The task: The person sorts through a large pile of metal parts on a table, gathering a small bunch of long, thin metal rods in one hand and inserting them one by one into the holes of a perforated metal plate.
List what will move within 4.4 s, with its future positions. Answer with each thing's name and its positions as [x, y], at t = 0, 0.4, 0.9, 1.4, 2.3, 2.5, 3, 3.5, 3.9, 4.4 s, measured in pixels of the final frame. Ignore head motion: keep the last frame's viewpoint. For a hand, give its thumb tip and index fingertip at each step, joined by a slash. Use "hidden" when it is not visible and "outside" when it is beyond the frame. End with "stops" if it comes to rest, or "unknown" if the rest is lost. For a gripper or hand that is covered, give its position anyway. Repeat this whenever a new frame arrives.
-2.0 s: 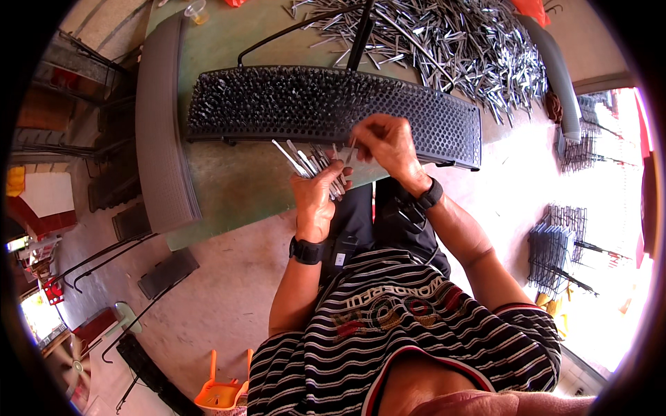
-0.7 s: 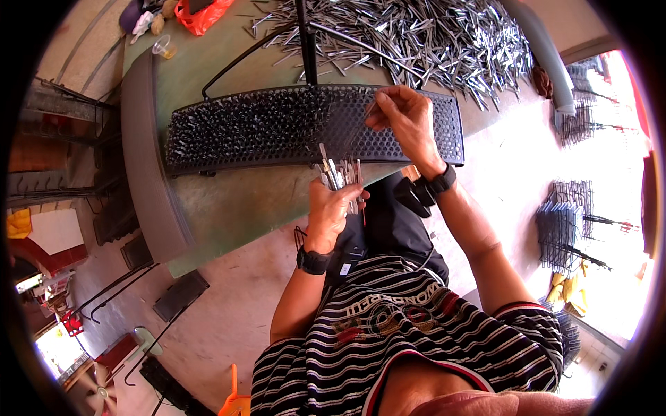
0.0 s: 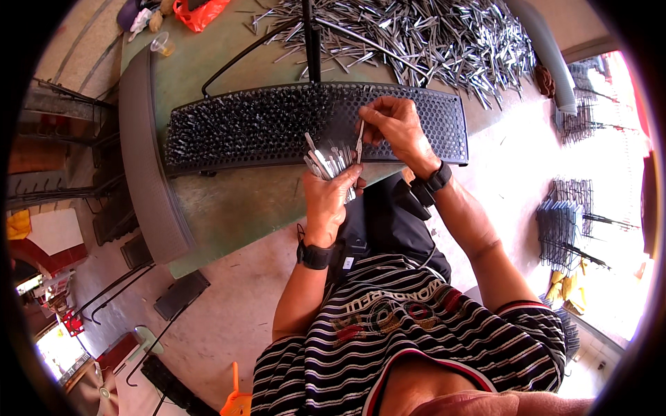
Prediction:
thin metal rod: [360, 139] [371, 127] [370, 88] hidden hidden hidden hidden hidden hidden hidden
left hand: [360, 166]/[353, 156] [362, 183]/[357, 171] [353, 165]/[347, 158] [352, 158]/[348, 153] [358, 159]/[353, 152] [357, 157]/[352, 150] [361, 162]/[354, 148] [357, 159]/[350, 149] [360, 159]/[352, 149] [366, 158]/[357, 148]
right hand: [361, 108]/[361, 116] [373, 101]/[373, 108] [381, 79]/[385, 72] [371, 84]/[371, 81] [387, 79]/[388, 76] [379, 85]/[382, 85] [403, 79]/[408, 72] [389, 83]/[388, 80] [391, 85]/[391, 81] [391, 87]/[390, 85]

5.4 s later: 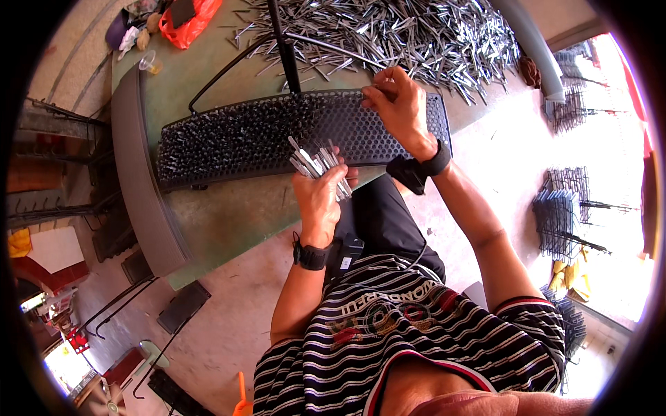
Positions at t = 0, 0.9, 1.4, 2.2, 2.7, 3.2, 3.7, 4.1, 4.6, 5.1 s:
bunch of thin metal rods: [319, 165] [312, 172] [308, 173] [308, 173] [312, 173] [307, 175] [318, 182] [319, 185] [327, 185] [308, 184]
left hand: [344, 165]/[337, 151] [337, 167]/[330, 159] [331, 169]/[327, 162] [333, 168]/[326, 160] [334, 169]/[327, 157] [329, 169]/[324, 161] [340, 178]/[336, 168] [343, 184]/[336, 179] [351, 187]/[345, 179] [330, 185]/[324, 178]
right hand: [369, 87]/[375, 82] [351, 100]/[354, 97] [340, 91]/[346, 87] [341, 96]/[347, 93] [341, 96]/[345, 88] [326, 120]/[330, 115] [341, 100]/[343, 92] [328, 107]/[331, 105] [340, 100]/[338, 98] [328, 115]/[331, 111]

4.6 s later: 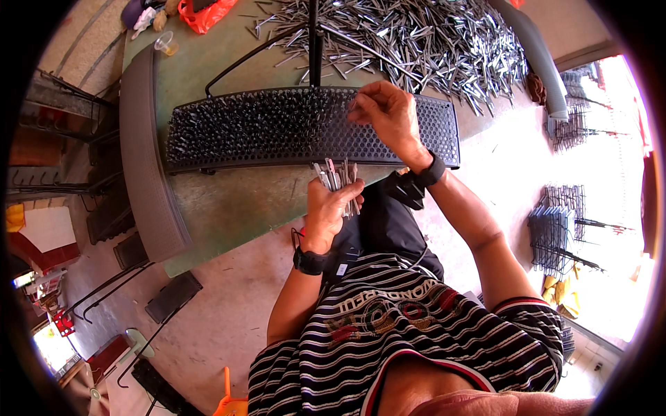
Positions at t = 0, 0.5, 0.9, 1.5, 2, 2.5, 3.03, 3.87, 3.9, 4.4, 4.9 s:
bunch of thin metal rods: [338, 180] [320, 177] [320, 177] [320, 177] [322, 180] [315, 179] [316, 180] [312, 180] stops
left hand: [363, 184]/[356, 175] [342, 180]/[336, 173] [342, 176]/[337, 167] [341, 178]/[334, 171] [344, 182]/[338, 175] [333, 175]/[327, 169] [336, 178]/[330, 170] [332, 176]/[324, 166] stops
right hand: [360, 97]/[357, 95] [346, 111]/[349, 107] [352, 115]/[353, 114] [336, 126]/[340, 119] [351, 105]/[354, 99] [338, 124]/[340, 118] [344, 113]/[347, 106] [345, 121]/[346, 115] [345, 118]/[346, 111] [332, 133]/[333, 126] [339, 124]/[340, 115]

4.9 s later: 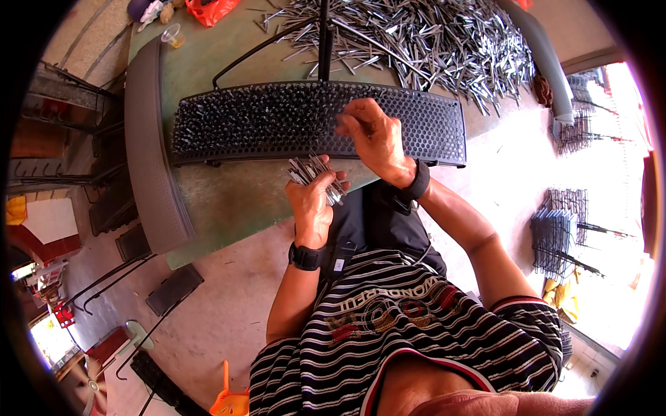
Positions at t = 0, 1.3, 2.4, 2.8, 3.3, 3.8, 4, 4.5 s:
bunch of thin metal rods: [314, 174] [314, 177] [307, 184] [314, 180] [327, 173] stops
thin metal rod: hidden hidden hidden hidden hidden hidden [358, 143] [370, 93]
left hand: [333, 170]/[326, 160] [335, 176]/[330, 166] [328, 178]/[320, 169] [335, 174]/[328, 167] [348, 169]/[342, 159] [350, 166]/[342, 154] [352, 164]/[345, 155] [347, 167]/[339, 157]
right hand: [347, 119]/[348, 110] [333, 126]/[337, 120] [328, 145]/[326, 139] [332, 140]/[337, 135] [366, 99]/[372, 92] [349, 132]/[353, 132] [363, 118]/[363, 122] [366, 95]/[371, 89]

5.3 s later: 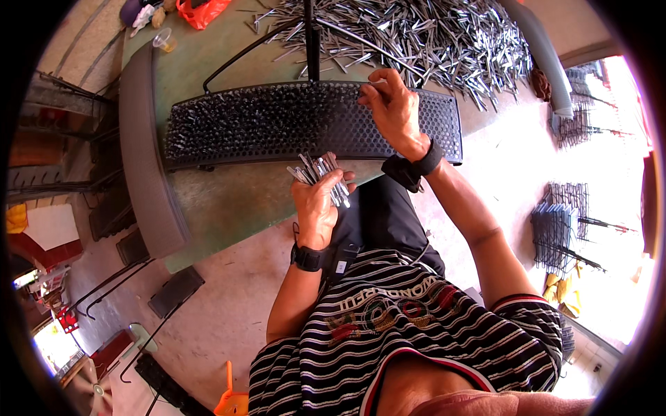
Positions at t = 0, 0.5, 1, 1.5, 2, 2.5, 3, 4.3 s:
right hand: [368, 86]/[372, 82] [350, 123]/[353, 119] [378, 86]/[383, 81] [347, 123]/[350, 118] [373, 93]/[376, 89] [344, 147]/[353, 143] [373, 90]/[376, 83] [358, 111]/[355, 112]

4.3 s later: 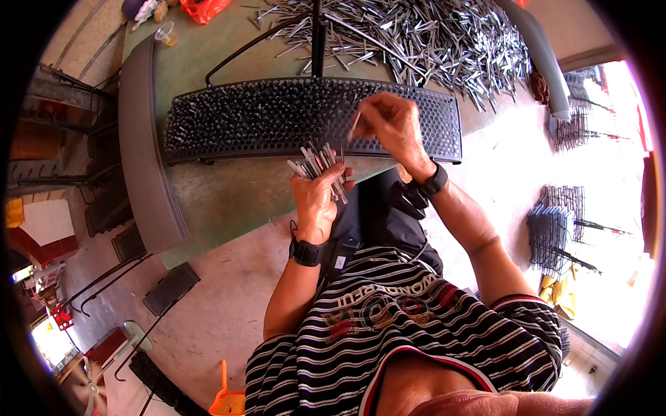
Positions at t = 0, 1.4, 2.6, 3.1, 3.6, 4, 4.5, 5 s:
thin metal rod: hidden hidden [343, 153] [360, 127] hidden hidden hidden hidden
left hand: [341, 163]/[335, 153] [334, 166]/[328, 160] [336, 164]/[330, 154] [330, 168]/[325, 158] [333, 167]/[327, 158] [335, 167]/[331, 158] [328, 168]/[323, 161] [329, 168]/[324, 159]
right hand: [361, 107]/[358, 109] [348, 112]/[351, 107] [347, 135]/[347, 134] [347, 114]/[347, 108] [346, 126]/[347, 121] [347, 120]/[349, 116] [340, 120]/[337, 121] [341, 122]/[344, 113]

